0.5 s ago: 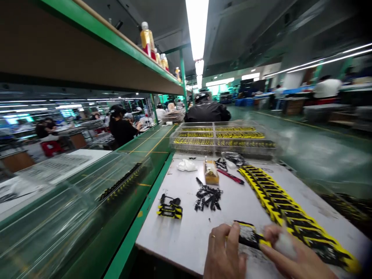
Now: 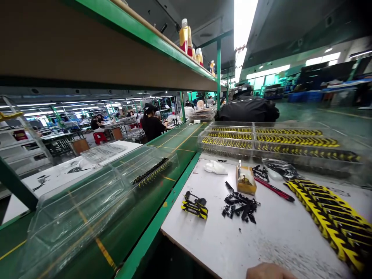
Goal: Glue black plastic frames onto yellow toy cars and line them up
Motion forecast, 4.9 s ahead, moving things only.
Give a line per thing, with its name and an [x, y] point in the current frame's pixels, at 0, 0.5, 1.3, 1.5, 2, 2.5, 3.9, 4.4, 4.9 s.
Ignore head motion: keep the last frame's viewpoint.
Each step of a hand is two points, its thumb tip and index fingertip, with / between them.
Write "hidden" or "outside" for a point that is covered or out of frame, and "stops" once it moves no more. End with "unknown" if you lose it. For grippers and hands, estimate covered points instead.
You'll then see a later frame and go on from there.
yellow and black toy car: [194, 209] [194, 209] [194, 209] [194, 209] [194, 209] [194, 209] [203, 205] [207, 189] [199, 191]
yellow and black toy car: [195, 201] [195, 201] [195, 201] [195, 201] [195, 201] [195, 201] hidden [204, 200] [206, 199]

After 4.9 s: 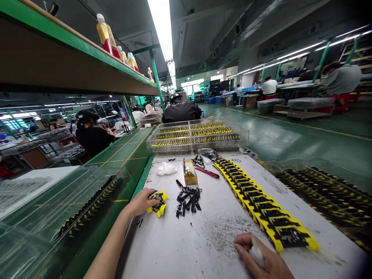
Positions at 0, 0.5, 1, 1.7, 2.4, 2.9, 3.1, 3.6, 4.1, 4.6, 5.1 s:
white glue bottle with thin nozzle: [254, 249] [251, 244] [203, 200] [210, 200] [217, 209] [208, 227] [208, 230] [246, 241] [244, 253] [238, 251] [240, 251]
yellow and black toy car: [153, 201] [148, 205] [141, 214] [176, 222] [181, 213] [181, 215] [181, 218] [193, 232] [210, 235] stops
small black plastic frame: hidden hidden hidden [196, 204] [195, 205] [191, 216] [191, 221] [219, 234] [217, 243] [215, 241] [215, 242]
left hand: [161, 199]/[157, 200] [149, 197]/[150, 197] [147, 207]/[144, 200] [176, 221]/[176, 216] [186, 219]/[186, 212] [183, 225]/[187, 217] [184, 231]/[187, 222] [187, 229]/[185, 220] [201, 228]/[202, 224] [203, 233]/[205, 223] [203, 234]/[205, 223]

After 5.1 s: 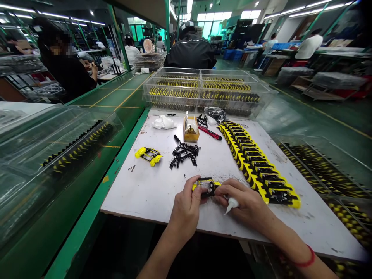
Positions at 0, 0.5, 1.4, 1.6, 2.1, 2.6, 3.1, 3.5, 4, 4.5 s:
white glue bottle with thin nozzle: [232, 203] [233, 204] [229, 191] [226, 189] [223, 195] [241, 186] [235, 189] stops
left hand: [200, 186]/[202, 177] [200, 186]/[202, 177] [201, 183]/[203, 180] [202, 183]/[205, 181] [205, 185]/[208, 183] [208, 190]/[206, 181] [207, 191]/[206, 180] [208, 193]/[202, 178] [200, 186]/[204, 179] [207, 193]/[200, 176]
right hand: [220, 195]/[217, 197] [220, 195]/[216, 196] [216, 191]/[216, 192] [217, 192]/[216, 192] [220, 196]/[217, 195] [225, 187]/[221, 182] [219, 193]/[216, 189] [217, 196]/[216, 190] stops

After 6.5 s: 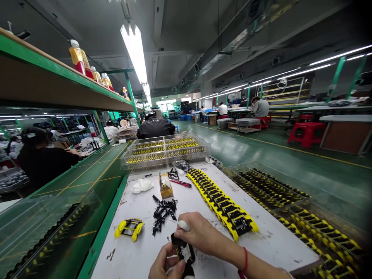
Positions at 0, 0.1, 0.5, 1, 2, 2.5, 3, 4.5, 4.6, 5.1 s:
white glue bottle with thin nozzle: [184, 225] [182, 225] [175, 220] [174, 219] [188, 211] [184, 220] [183, 220] [190, 218] stops
yellow and black toy car: [184, 252] [182, 254] [180, 249] [183, 248] [173, 240] stops
right hand: [177, 234]/[182, 236] [176, 234]/[181, 236] [173, 229]/[178, 230] [175, 228]/[178, 229] [179, 211]/[181, 208] [175, 220]/[177, 218] [174, 220]/[177, 218] [181, 221]/[184, 221] stops

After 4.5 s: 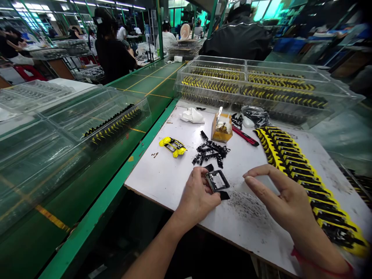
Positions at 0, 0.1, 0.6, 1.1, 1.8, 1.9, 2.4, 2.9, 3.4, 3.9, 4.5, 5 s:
white glue bottle with thin nozzle: [264, 184] [265, 184] [268, 185] [264, 184] [265, 184] [264, 184] [278, 180] [276, 142] [232, 121] [278, 160] [265, 161] [269, 170]
thin metal pick tool: hidden hidden hidden hidden hidden hidden hidden hidden hidden [235, 163] [225, 166] [230, 179]
right hand: [247, 179]/[248, 179] [247, 179]/[248, 179] [250, 178]/[251, 179] [246, 179]/[247, 179] [250, 177]/[251, 179] [247, 178]/[249, 180] [267, 166]/[266, 170] [251, 144]/[262, 143] [223, 122]/[224, 122] [247, 151]/[250, 151] [237, 153]/[241, 154] [241, 163]/[244, 162]

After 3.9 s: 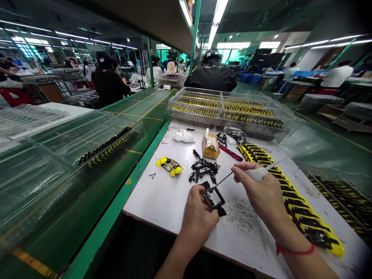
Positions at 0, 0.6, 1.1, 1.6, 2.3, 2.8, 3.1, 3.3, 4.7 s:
white glue bottle with thin nozzle: [257, 174] [248, 175] [253, 182] [254, 182] [252, 182] [249, 182] [260, 175] [271, 161] [281, 213]
thin metal pick tool: [225, 178] [218, 182] [223, 195] [224, 195] [223, 195] [222, 196] [229, 183] [231, 167] hidden
yellow and black toy car: [214, 198] [214, 199] [213, 198] [213, 198] [213, 198] [213, 198] [213, 198] [214, 199] [246, 210]
left hand: [217, 211]/[206, 190] [218, 212]/[207, 191] [218, 212]/[206, 190] [218, 212]/[206, 190] [217, 212]/[205, 190] [217, 212]/[205, 190] [216, 212]/[205, 189] [216, 214]/[206, 190] [221, 212]/[242, 199]
right hand: [233, 168]/[236, 167] [226, 170]/[229, 170] [230, 179]/[233, 177] [231, 179]/[234, 178] [228, 180]/[231, 178] [228, 180]/[231, 179] [238, 170]/[242, 168] [243, 151]/[246, 150] [257, 208]/[258, 208]

